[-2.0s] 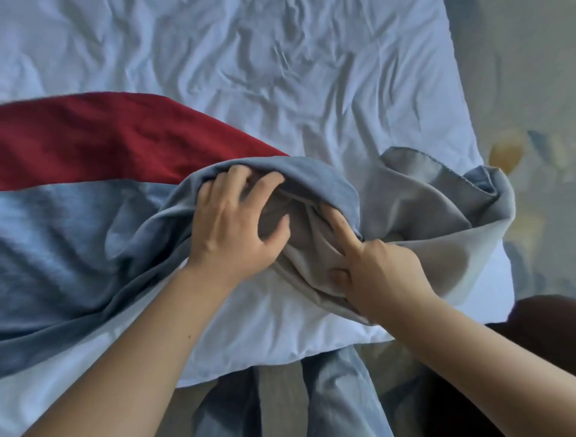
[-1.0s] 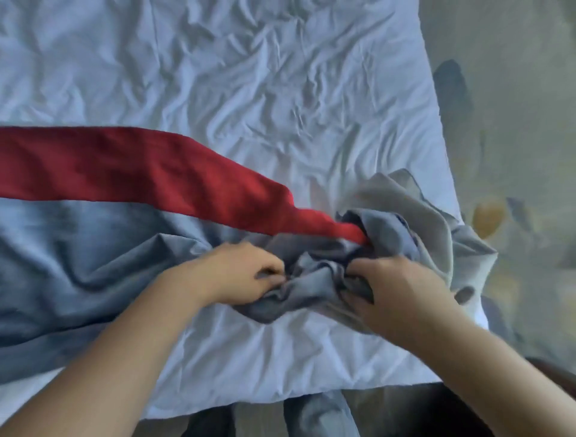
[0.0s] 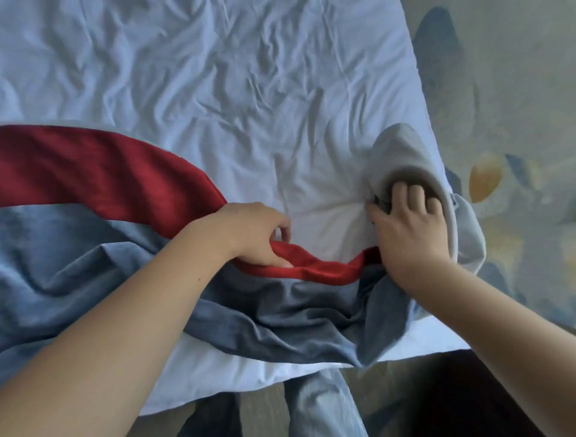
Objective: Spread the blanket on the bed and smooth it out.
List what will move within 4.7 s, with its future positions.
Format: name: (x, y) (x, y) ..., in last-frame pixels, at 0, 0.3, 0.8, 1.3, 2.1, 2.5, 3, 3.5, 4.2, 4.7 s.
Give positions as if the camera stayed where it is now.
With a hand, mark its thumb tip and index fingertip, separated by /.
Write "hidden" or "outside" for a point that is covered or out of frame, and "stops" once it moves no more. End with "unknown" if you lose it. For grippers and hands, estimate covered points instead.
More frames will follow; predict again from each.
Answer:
blue-grey blanket with red stripe: (135, 239) (133, 247) (114, 225) (142, 189) (155, 216) (148, 230) (81, 234) (61, 239) (59, 265) (63, 258)
left hand: (294, 269)/(288, 241) (335, 294)/(298, 296) (312, 203)/(298, 186) (267, 112)/(281, 76) (253, 250)/(267, 227) (210, 290)/(232, 264) (87, 320)/(99, 307) (87, 353)/(93, 339) (42, 380)/(52, 376) (65, 400)/(75, 391)
right hand: (389, 221)/(383, 212) (334, 289)/(334, 296) (350, 196)/(339, 163) (351, 138)/(364, 79) (359, 203)/(353, 200) (309, 281)/(308, 275) (217, 305)/(181, 285) (194, 307)/(183, 306) (177, 350)/(183, 358) (171, 341)/(184, 351)

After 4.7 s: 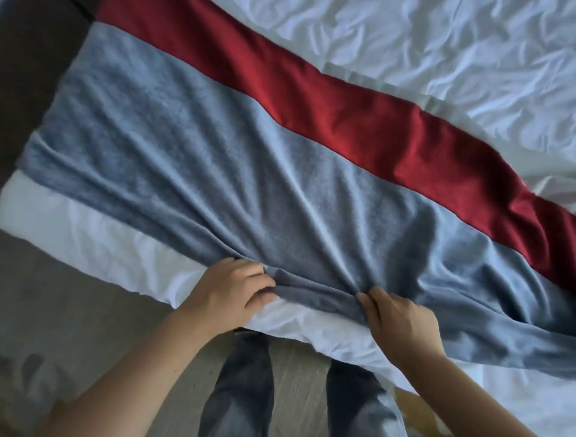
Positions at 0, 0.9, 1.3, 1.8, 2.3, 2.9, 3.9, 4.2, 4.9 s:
blue-grey blanket with red stripe: (333, 180) (377, 195) (306, 166) (286, 156) (293, 117) (290, 125) (425, 200) (453, 210) (478, 187)
left hand: (272, 289)/(270, 286) (336, 81)/(338, 68) (286, 66)/(293, 56) (288, 60)/(286, 61) (302, 2)/(300, 4) outside (494, 140)/(499, 125) (498, 149)/(504, 141) (538, 111)/(525, 114)
right hand: (364, 298)/(380, 314) (392, 91)/(389, 82) (349, 87)/(355, 83) (356, 78)/(357, 86) (389, 14)/(387, 32) (369, 21)/(371, 33) (542, 211)/(552, 182) (558, 195)/(565, 186) outside

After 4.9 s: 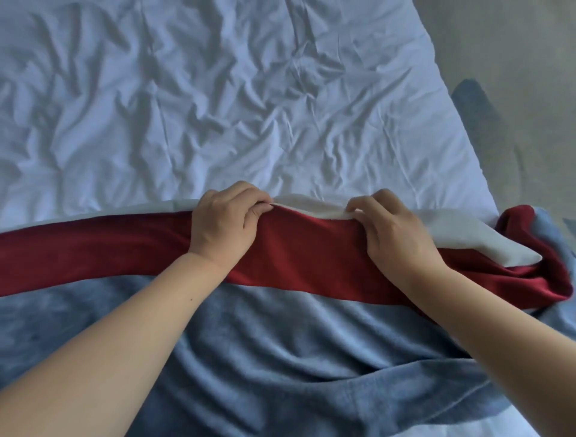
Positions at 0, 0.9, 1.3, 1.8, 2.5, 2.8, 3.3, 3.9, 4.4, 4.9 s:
blue-grey blanket with red stripe: (252, 315) (239, 283) (221, 284) (202, 294) (246, 307) (249, 318) (258, 335) (289, 325) (275, 313) (322, 313)
left hand: (267, 199)/(265, 202) (217, 200)/(218, 179) (180, 173)/(182, 179) (289, 324)/(293, 293) (311, 396)/(329, 397) (315, 411)/(343, 382) outside/(363, 430) (441, 399)/(450, 351) (418, 389)/(430, 338) (450, 397)/(447, 351)
right hand: (361, 214)/(352, 209) (319, 176)/(319, 168) (311, 144)/(325, 159) (316, 267)/(312, 236) (408, 410)/(388, 393) (388, 379)/(373, 361) outside/(412, 431) (437, 428)/(438, 400) (425, 398)/(427, 359) (484, 398)/(459, 359)

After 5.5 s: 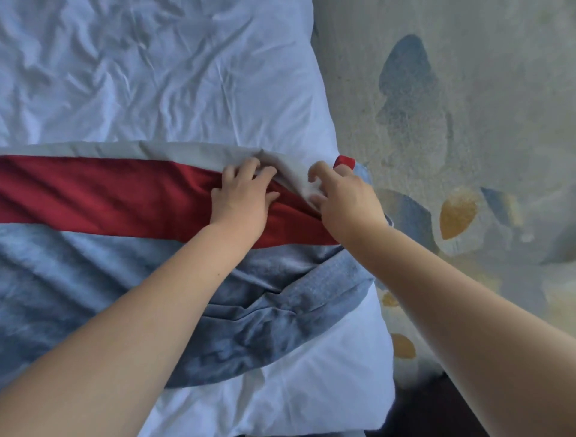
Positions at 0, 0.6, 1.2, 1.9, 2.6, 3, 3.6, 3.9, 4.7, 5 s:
blue-grey blanket with red stripe: (144, 257) (130, 259) (149, 258) (216, 252) (173, 252) (138, 255) (129, 245) (81, 246) (222, 250) (231, 253)
left hand: (275, 192)/(270, 166) (277, 188)/(272, 170) (276, 176)/(268, 179) (264, 125)/(265, 126) (166, 146)/(164, 134) (134, 152)/(129, 139) (104, 118)/(112, 121) (180, 195)/(178, 162) (352, 323)/(350, 284) (357, 307)/(341, 305)
right hand: (318, 192)/(311, 181) (321, 215)/(321, 177) (318, 214)/(318, 205) (359, 124)/(354, 119) (252, 129)/(256, 133) (187, 132)/(197, 135) (200, 110)/(210, 102) (221, 205)/(222, 173) (353, 295)/(376, 278) (392, 278)/(383, 269)

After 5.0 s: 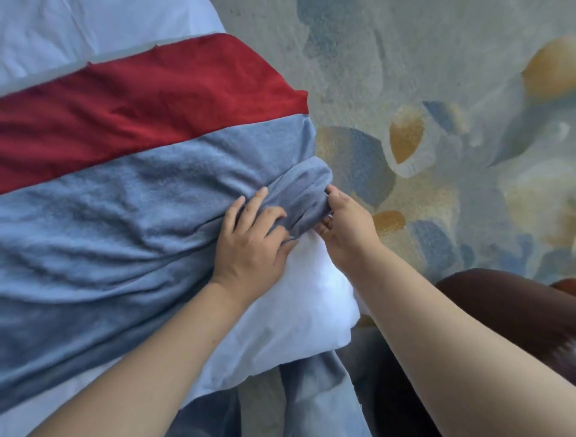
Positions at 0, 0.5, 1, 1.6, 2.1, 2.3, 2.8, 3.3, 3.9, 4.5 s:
blue-grey blanket with red stripe: (135, 207) (158, 208) (134, 216) (98, 235) (125, 190) (164, 227) (202, 233) (124, 217) outside outside
left hand: (291, 231)/(278, 235) (304, 285)/(302, 254) (219, 277)/(233, 276) (236, 243)/(243, 236) (250, 136)/(236, 135) (240, 111)/(228, 113) (292, 165)/(271, 146) (258, 180)/(247, 138) (129, 260)/(99, 226) outside
right hand: (326, 195)/(317, 190) (353, 242)/(346, 231) (370, 245)/(357, 229) (275, 225)/(273, 205) (276, 266)/(281, 250) (274, 262)/(280, 232) (272, 285)/(293, 237) (252, 264)/(262, 217) (159, 285)/(149, 237) (35, 396)/(36, 383)

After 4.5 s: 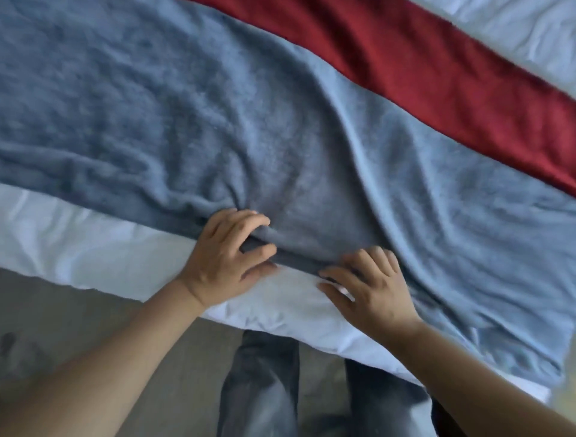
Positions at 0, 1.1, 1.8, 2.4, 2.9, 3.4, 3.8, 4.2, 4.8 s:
blue-grey blanket with red stripe: (288, 153) (293, 154) (280, 163) (265, 141) (265, 147) (252, 152) (251, 151) (287, 165) (281, 184)
left hand: (275, 254)/(265, 243) (302, 251)/(299, 197) (305, 247)/(304, 194) (61, 194)/(68, 178) outside/(10, 187) outside outside (50, 91)/(62, 49) (263, 68)/(269, 19)
right hand: (325, 274)/(330, 264) (313, 266)/(323, 224) (310, 260)/(322, 221) (135, 226)/(113, 205) (92, 226)/(77, 218) (6, 204)/outside outside (61, 121)/(59, 92) (259, 83)/(273, 48)

